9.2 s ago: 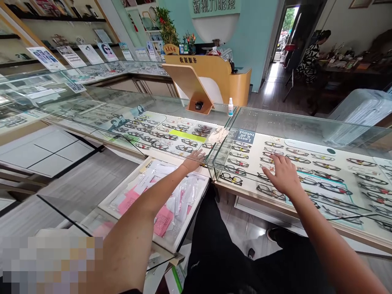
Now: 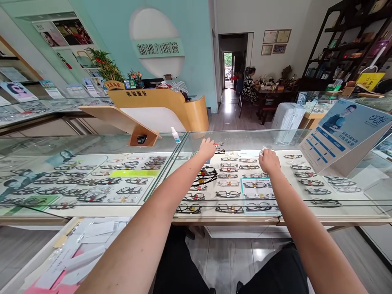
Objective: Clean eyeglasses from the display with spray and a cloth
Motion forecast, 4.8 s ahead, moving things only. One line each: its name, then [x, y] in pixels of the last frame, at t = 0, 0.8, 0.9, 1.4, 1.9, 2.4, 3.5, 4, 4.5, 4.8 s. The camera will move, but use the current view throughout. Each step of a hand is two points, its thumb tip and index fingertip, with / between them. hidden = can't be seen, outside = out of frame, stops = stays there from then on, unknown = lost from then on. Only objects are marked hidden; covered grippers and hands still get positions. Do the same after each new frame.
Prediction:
beige cleaning cloth: [262, 152] [262, 152] [262, 152] [263, 151] [263, 151] [263, 151] [271, 151] [276, 157] [277, 157] [273, 156]
bunch of black eyeglasses with orange tags: [206, 175] [206, 175] [206, 175] [206, 175] [209, 164] [207, 158] stops
left hand: [212, 151]/[216, 149] [211, 146]/[210, 143] [211, 147]/[209, 145] [204, 178]/[200, 173] [204, 168]/[206, 164] [206, 178]/[207, 179] [146, 192]/[149, 189] [176, 164]/[178, 160] unknown

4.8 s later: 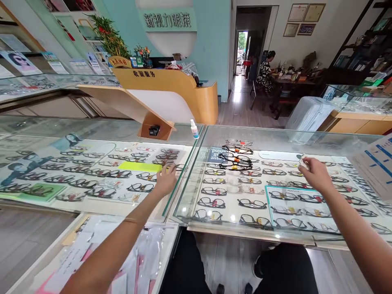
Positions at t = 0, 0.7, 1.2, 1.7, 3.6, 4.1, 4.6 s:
beige cleaning cloth: [303, 163] [297, 163] [298, 170] [300, 172] hidden hidden hidden
thin dark-framed eyeglasses: [174, 167] [110, 235] [237, 127] [245, 137] [241, 137] stops
black and clear eyeglasses bunch with yellow tags: [140, 188] [140, 188] [140, 188] [140, 188] [146, 189] [143, 192] [121, 252]
left hand: [174, 177]/[180, 170] [97, 262]/[115, 232] [233, 135]/[232, 132] [243, 138]/[241, 143] [137, 196]/[148, 191] [131, 203]/[142, 197] [93, 275]/[118, 260]
right hand: [299, 167]/[302, 161] [294, 164]/[297, 158] [310, 159]/[304, 159] [309, 159]/[306, 162] unknown

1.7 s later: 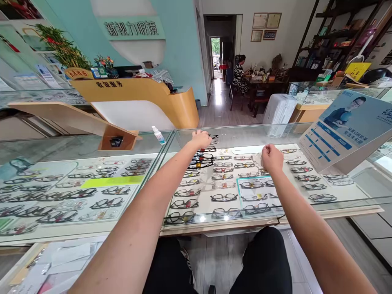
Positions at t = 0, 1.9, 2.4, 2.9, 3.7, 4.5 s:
black and clear eyeglasses bunch with yellow tags: [107, 203] [113, 207] [108, 211] [75, 282] [181, 154] [175, 159]
left hand: [210, 139]/[210, 143] [102, 215]/[117, 207] [95, 223]/[109, 215] outside/[75, 287] [166, 163]/[174, 159] [163, 167]/[169, 165]

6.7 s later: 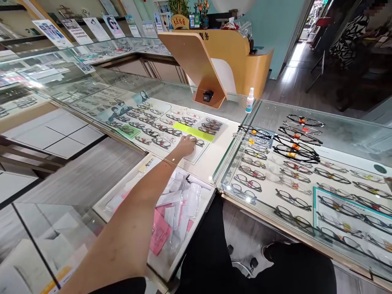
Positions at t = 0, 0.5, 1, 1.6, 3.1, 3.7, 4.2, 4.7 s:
black eyeglasses with an orange tag: [196, 141] [182, 171] [217, 209] [260, 123] [258, 127] stops
bunch of brown round eyeglasses: [209, 127] [209, 127] [209, 127] [209, 127] [209, 127] [211, 126] [211, 126] [194, 148]
left hand: [192, 149]/[198, 145] [176, 180]/[181, 176] [201, 222]/[207, 211] [256, 126]/[252, 131] [201, 137]/[204, 134] [205, 131]/[209, 131] [206, 129]/[211, 130] [185, 150]/[195, 150]

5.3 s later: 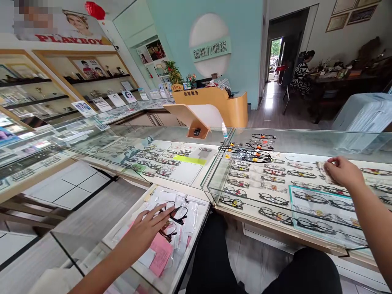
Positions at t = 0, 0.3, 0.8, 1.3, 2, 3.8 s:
bunch of brown round eyeglasses: [171, 219] [211, 168] [239, 133] [238, 137] [238, 137] [244, 140]
left hand: [143, 232]/[173, 219] [196, 172]/[210, 168] [232, 135]/[237, 136] [237, 141]/[238, 139] [239, 139]/[240, 138] [199, 142]/[204, 146]

